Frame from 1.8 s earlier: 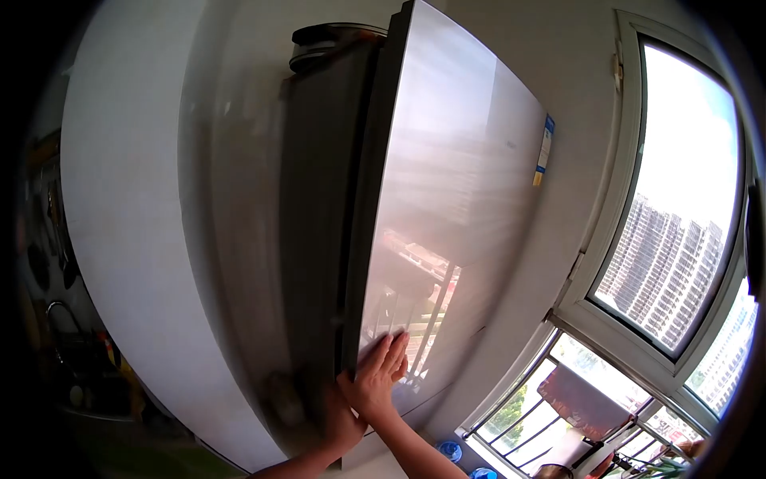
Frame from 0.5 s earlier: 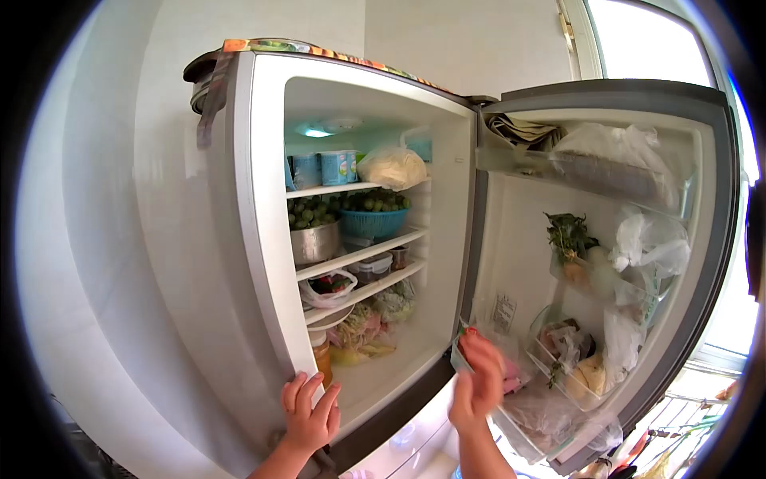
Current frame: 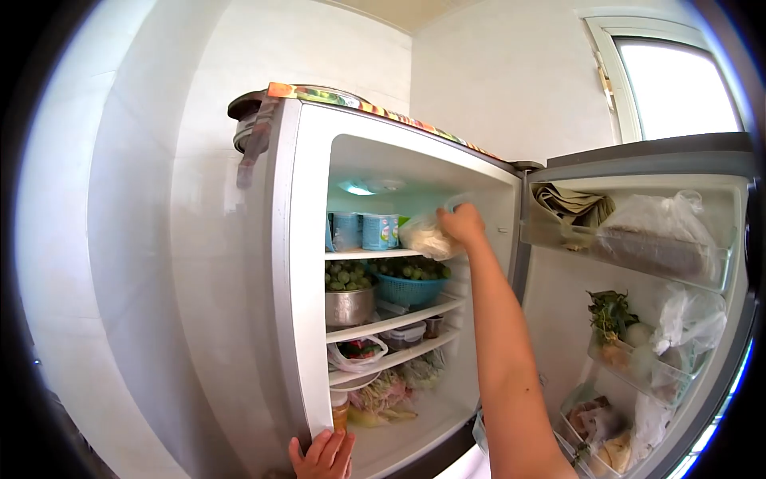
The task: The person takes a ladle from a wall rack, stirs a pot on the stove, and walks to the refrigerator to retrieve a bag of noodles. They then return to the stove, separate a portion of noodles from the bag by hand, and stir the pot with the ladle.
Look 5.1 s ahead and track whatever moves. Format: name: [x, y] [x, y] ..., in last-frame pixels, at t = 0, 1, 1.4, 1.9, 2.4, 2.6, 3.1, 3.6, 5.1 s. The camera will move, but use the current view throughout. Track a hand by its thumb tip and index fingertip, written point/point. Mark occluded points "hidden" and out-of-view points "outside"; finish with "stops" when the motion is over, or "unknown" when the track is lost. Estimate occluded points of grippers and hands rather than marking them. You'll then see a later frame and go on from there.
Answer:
refrigerator upper door: [628, 314] [628, 314] [628, 314] [628, 314] [628, 363] [569, 389] [371, 466] hidden hidden
clear plastic bag of noodles: [430, 236] [467, 262] outside outside hidden hidden hidden hidden hidden
left hand: [348, 452]/[348, 437] [346, 457]/[350, 443] outside outside outside unknown
right hand: [440, 218]/[452, 220] [501, 218]/[498, 223] [442, 444]/[445, 438] outside unknown

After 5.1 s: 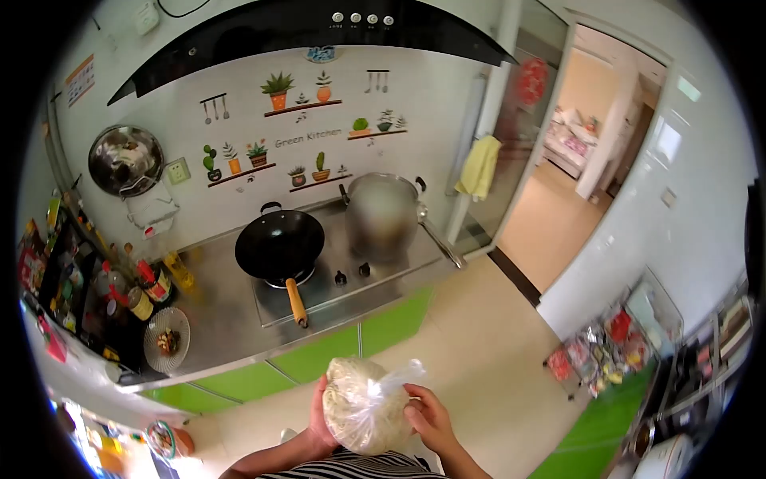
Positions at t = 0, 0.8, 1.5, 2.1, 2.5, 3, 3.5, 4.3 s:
clear plastic bag of noodles: [365, 406] [367, 338] [428, 361] [430, 367] [413, 357] [415, 339] [417, 325] [412, 333]
steel ladle: [438, 238] [438, 238] [438, 238] [438, 238] [429, 233] [444, 211] [421, 172] [416, 201]
left hand: [323, 376]/[362, 375] [322, 345]/[339, 319] [404, 385]/[387, 359] [407, 393]/[391, 365] [382, 382]/[373, 353] [383, 358]/[381, 332] [385, 343]/[381, 319] [383, 355]/[377, 329]
right hand: [406, 412]/[407, 389] [370, 274]/[370, 268] [358, 274]/[361, 267] [403, 264]/[403, 263] [446, 257]/[449, 249] [459, 235]/[461, 238] [465, 176]/[457, 169] [441, 185]/[430, 187]

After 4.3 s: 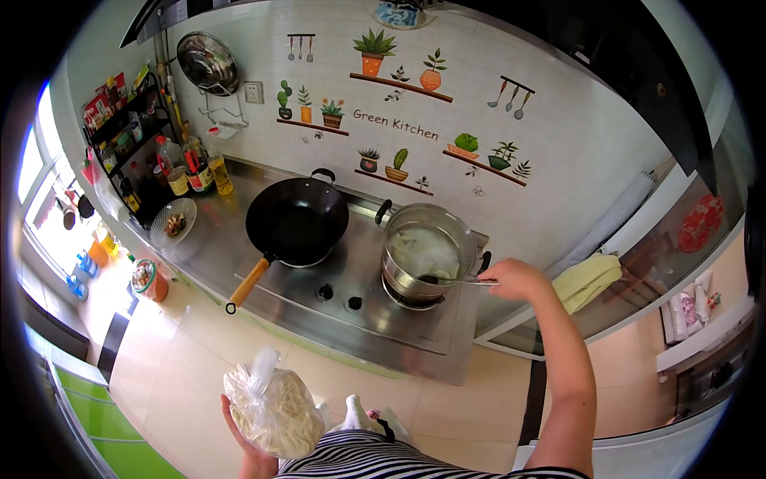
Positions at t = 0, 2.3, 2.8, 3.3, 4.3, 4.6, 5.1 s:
clear plastic bag of noodles: [273, 408] hidden hidden hidden [172, 383] [152, 353] [172, 270]
steel ladle: [455, 281] [471, 317] [467, 319] [466, 322] [449, 331] stops
right hand: [494, 288]/[481, 279] [460, 357]/[465, 361] [455, 364]/[468, 358] [458, 363]/[471, 356] [181, 385]/[181, 361] [157, 345]/[157, 334] [174, 257]/[177, 260]

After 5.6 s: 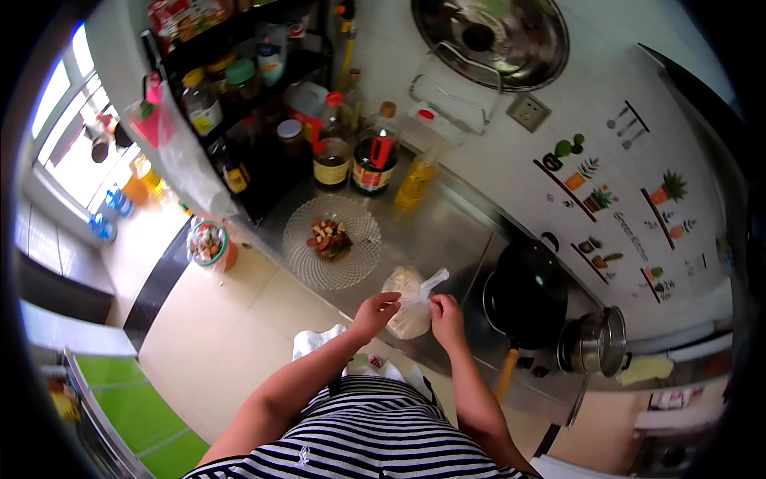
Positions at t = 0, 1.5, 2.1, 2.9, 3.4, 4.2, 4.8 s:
left hand: [398, 305]/[399, 296] [402, 281]/[407, 276] [411, 291]/[407, 286] [399, 275]/[405, 278] [392, 288]/[403, 277] [377, 299]/[385, 285] [395, 340]/[416, 326]
right hand: [432, 303]/[434, 300] [439, 314]/[442, 313] [429, 311]/[435, 308] [452, 323]/[451, 323] [408, 323]/[406, 321] [410, 324]/[424, 311] [404, 328]/[414, 316]

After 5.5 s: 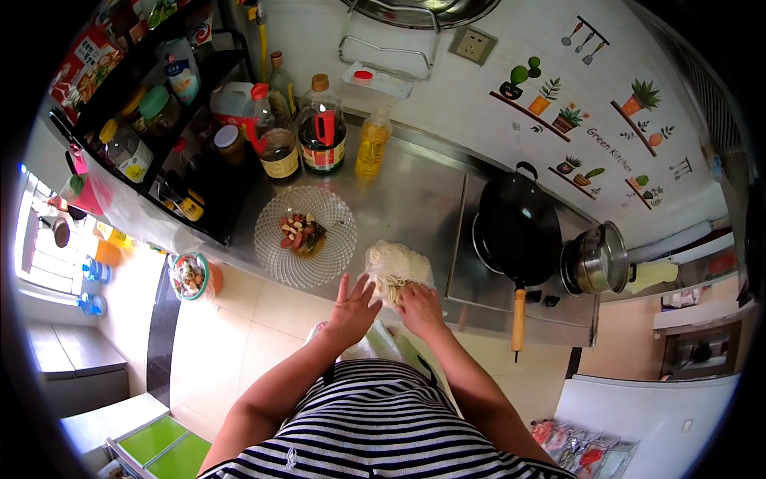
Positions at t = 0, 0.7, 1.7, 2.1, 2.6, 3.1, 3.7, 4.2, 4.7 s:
left hand: [372, 320]/[373, 307] [379, 297]/[386, 288] [376, 304]/[379, 292] [374, 300]/[375, 293] [368, 288]/[372, 276] [362, 278]/[364, 265] [393, 310]/[390, 303] [394, 308]/[387, 299] [399, 305]/[383, 296]
right hand: [399, 307]/[403, 294] [394, 308]/[398, 297] [407, 291]/[400, 281] [425, 287]/[418, 278] [400, 295]/[395, 281] [392, 295]/[391, 277] [377, 299]/[390, 286] [399, 289]/[404, 280] [397, 296]/[401, 287]

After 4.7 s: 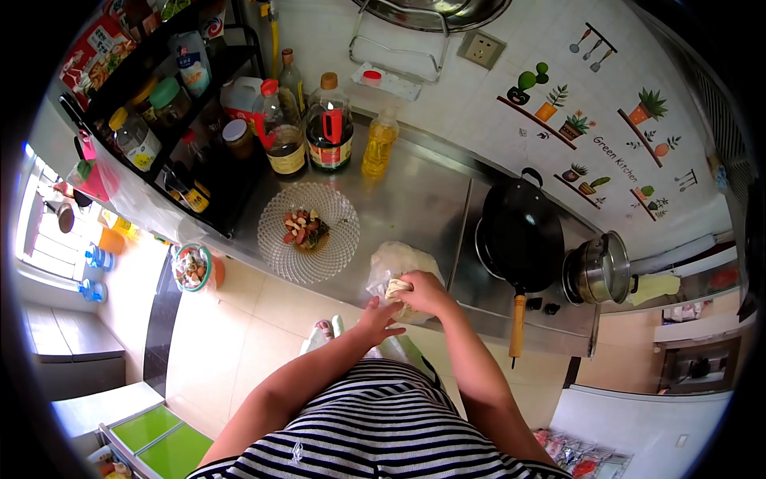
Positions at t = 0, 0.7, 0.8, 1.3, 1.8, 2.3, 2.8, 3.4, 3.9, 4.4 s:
handful of pale noodles: [399, 290] [407, 290] [407, 293] [409, 294] [396, 294] [421, 280] [416, 289] [418, 284] [431, 271] [457, 273]
left hand: [399, 305]/[383, 296] [403, 300]/[394, 295] [400, 301]/[392, 296] [390, 309]/[382, 300] [392, 302]/[381, 298] [403, 285]/[398, 276] [407, 304]/[388, 295] [406, 308]/[389, 293] stops
right hand: [397, 296]/[401, 287] [407, 287]/[414, 282] [410, 287]/[417, 282] [417, 285]/[428, 278] [393, 299]/[399, 275] [423, 280]/[434, 274] [408, 285]/[419, 278] [427, 275]/[434, 268] [454, 264]/[463, 255] [469, 267]/[475, 262]

